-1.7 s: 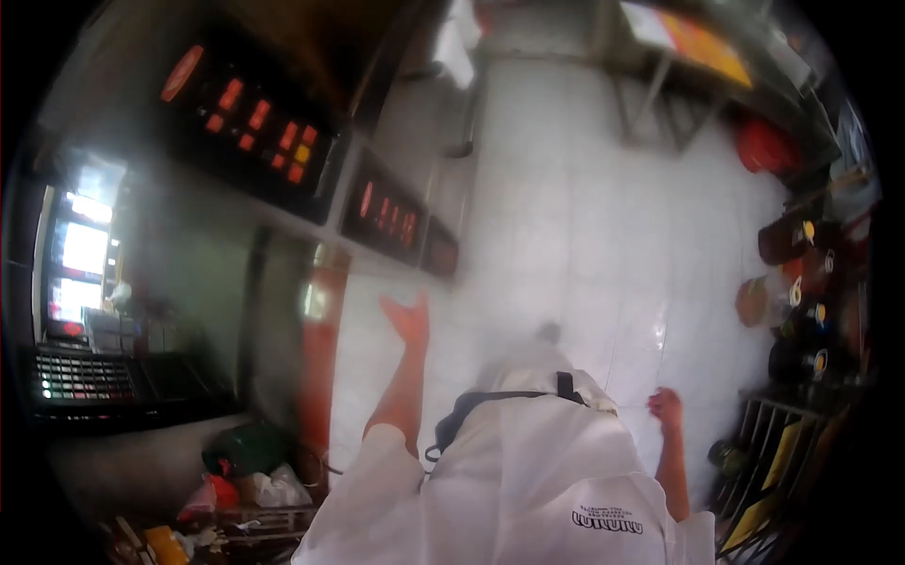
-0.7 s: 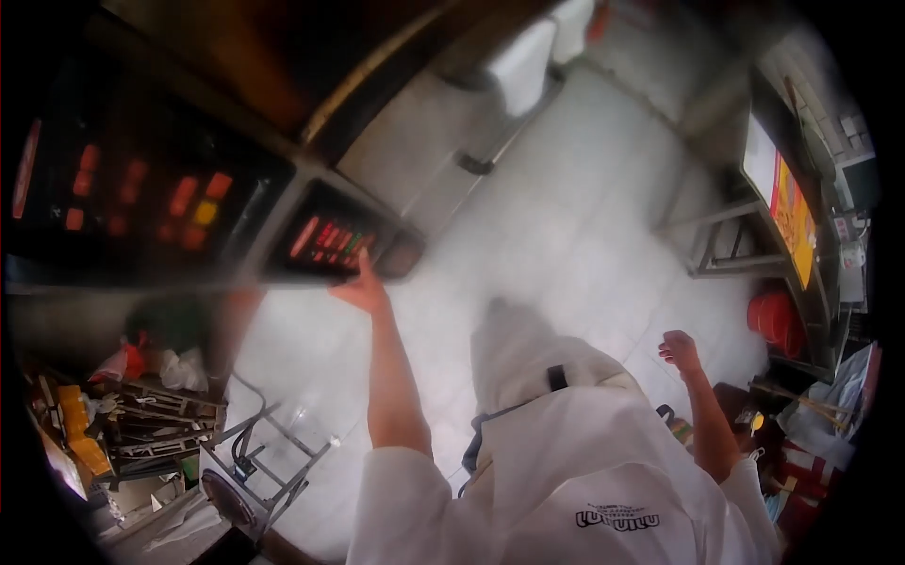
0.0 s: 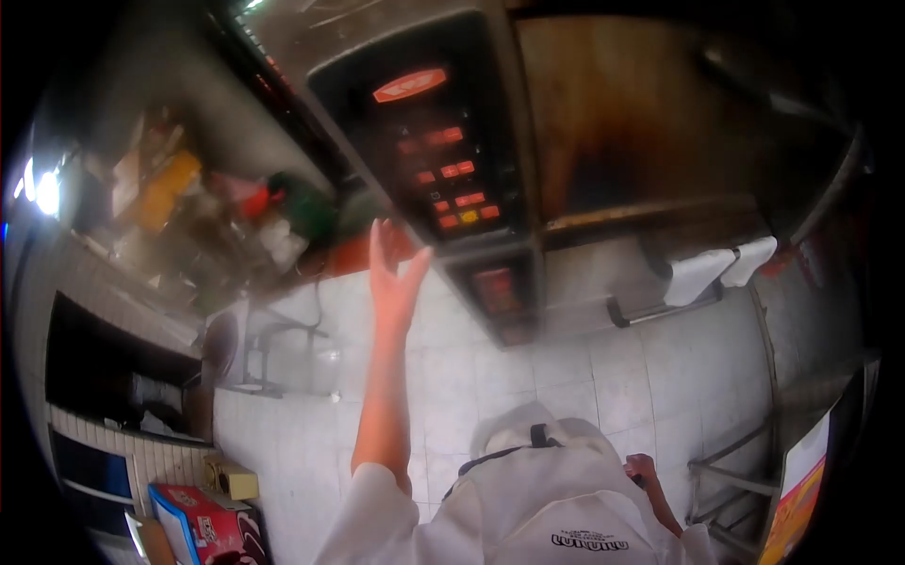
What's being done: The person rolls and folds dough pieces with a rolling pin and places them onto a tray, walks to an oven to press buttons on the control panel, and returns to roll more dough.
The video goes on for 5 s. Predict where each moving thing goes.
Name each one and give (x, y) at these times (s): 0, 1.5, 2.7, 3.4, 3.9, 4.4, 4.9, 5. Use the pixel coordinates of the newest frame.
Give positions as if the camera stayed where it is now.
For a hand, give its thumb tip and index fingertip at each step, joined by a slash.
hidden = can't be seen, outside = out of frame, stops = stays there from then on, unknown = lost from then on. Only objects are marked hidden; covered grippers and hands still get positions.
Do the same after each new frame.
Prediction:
left hand: (427, 251)/(380, 223) (413, 199)/(363, 177) (425, 144)/(358, 142) (428, 141)/(361, 141) (428, 138)/(361, 138) (428, 148)/(362, 144) stops
right hand: (626, 461)/(625, 467) (620, 466)/(626, 470) (603, 467)/(602, 474) (607, 468)/(606, 473) (601, 478)/(606, 478) stops

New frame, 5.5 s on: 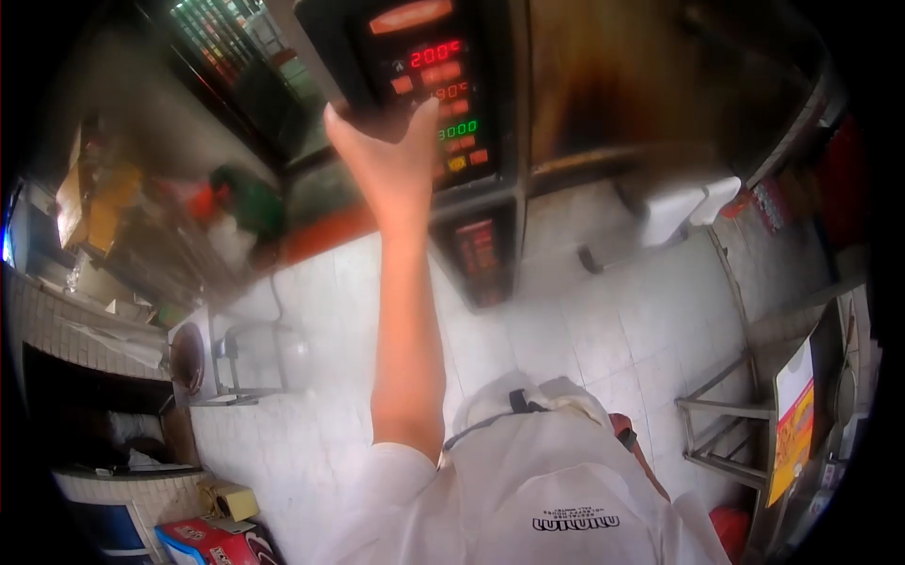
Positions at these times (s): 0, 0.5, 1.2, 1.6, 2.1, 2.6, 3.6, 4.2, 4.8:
left hand: (440, 100)/(355, 89) (427, 130)/(382, 117) (442, 153)/(353, 133) (450, 231)/(392, 212) (488, 432)/(467, 423) (517, 444)/(507, 437) (542, 457)/(540, 459) unknown
right hand: (597, 425)/(602, 423) (595, 426)/(598, 426) (587, 434)/(590, 433) (596, 432)/(598, 432) (619, 451)/(622, 447) (625, 444)/(627, 443) (637, 424)/(624, 436) (618, 444)/(612, 444) (622, 439)/(619, 442)

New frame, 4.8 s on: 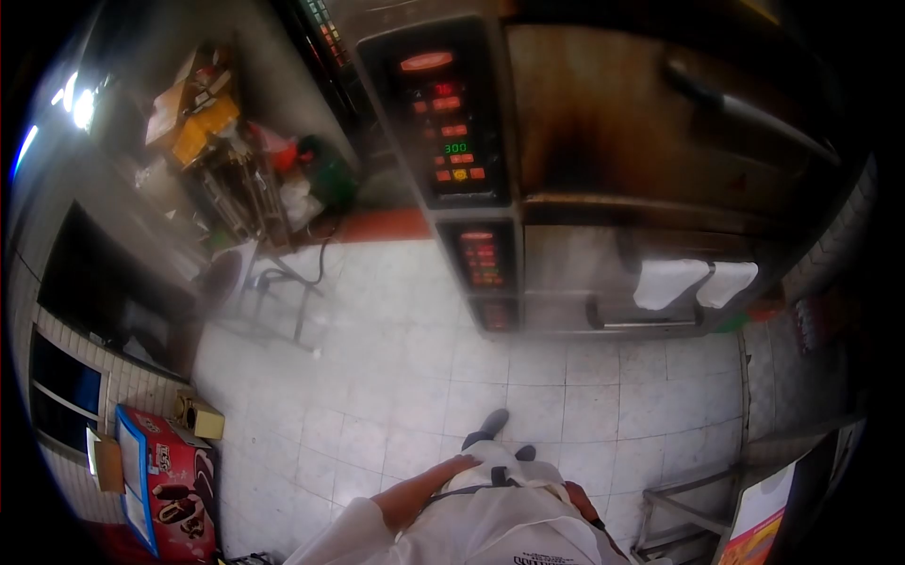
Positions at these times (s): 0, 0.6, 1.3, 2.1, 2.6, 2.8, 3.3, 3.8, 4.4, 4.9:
right hand: (557, 489)/(554, 492) (553, 495)/(552, 495) (551, 500)/(552, 500) (557, 499)/(556, 494) (560, 490)/(565, 492) (566, 472)/(569, 476) (566, 454)/(569, 457) (564, 453)/(566, 458) (564, 455)/(565, 460) (556, 458)/(556, 463)

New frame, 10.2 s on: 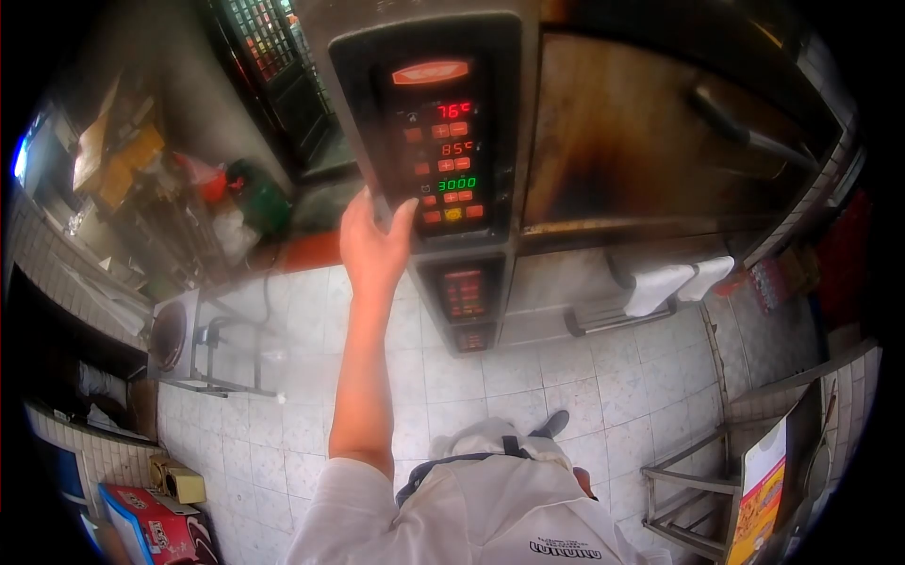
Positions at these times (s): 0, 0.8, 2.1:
left hand: (409, 206)/(376, 187) (412, 201)/(379, 188) (449, 162)/(364, 154)

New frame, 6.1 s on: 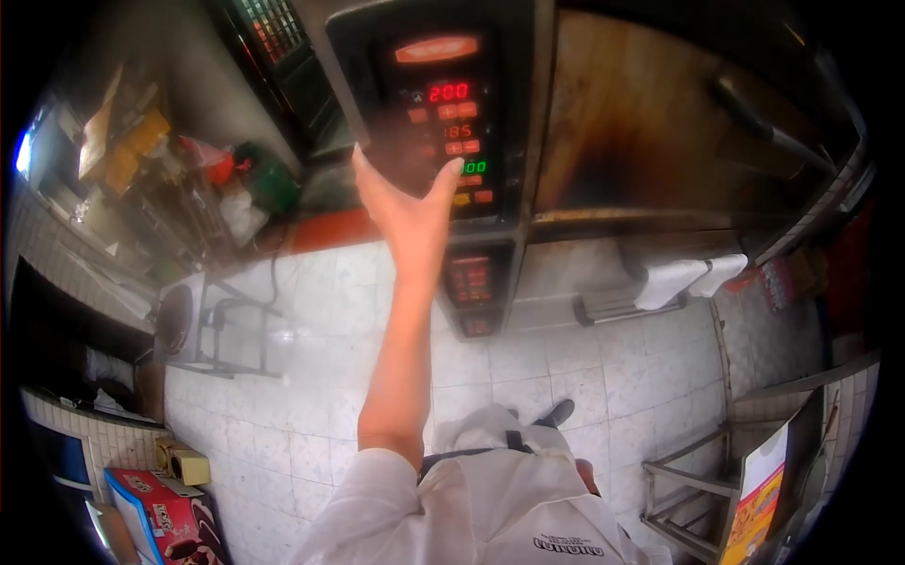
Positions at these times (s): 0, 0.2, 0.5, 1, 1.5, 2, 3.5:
left hand: (457, 163)/(365, 147) (451, 162)/(361, 143) (442, 123)/(352, 103) (450, 117)/(357, 98) (465, 111)/(340, 112) stops

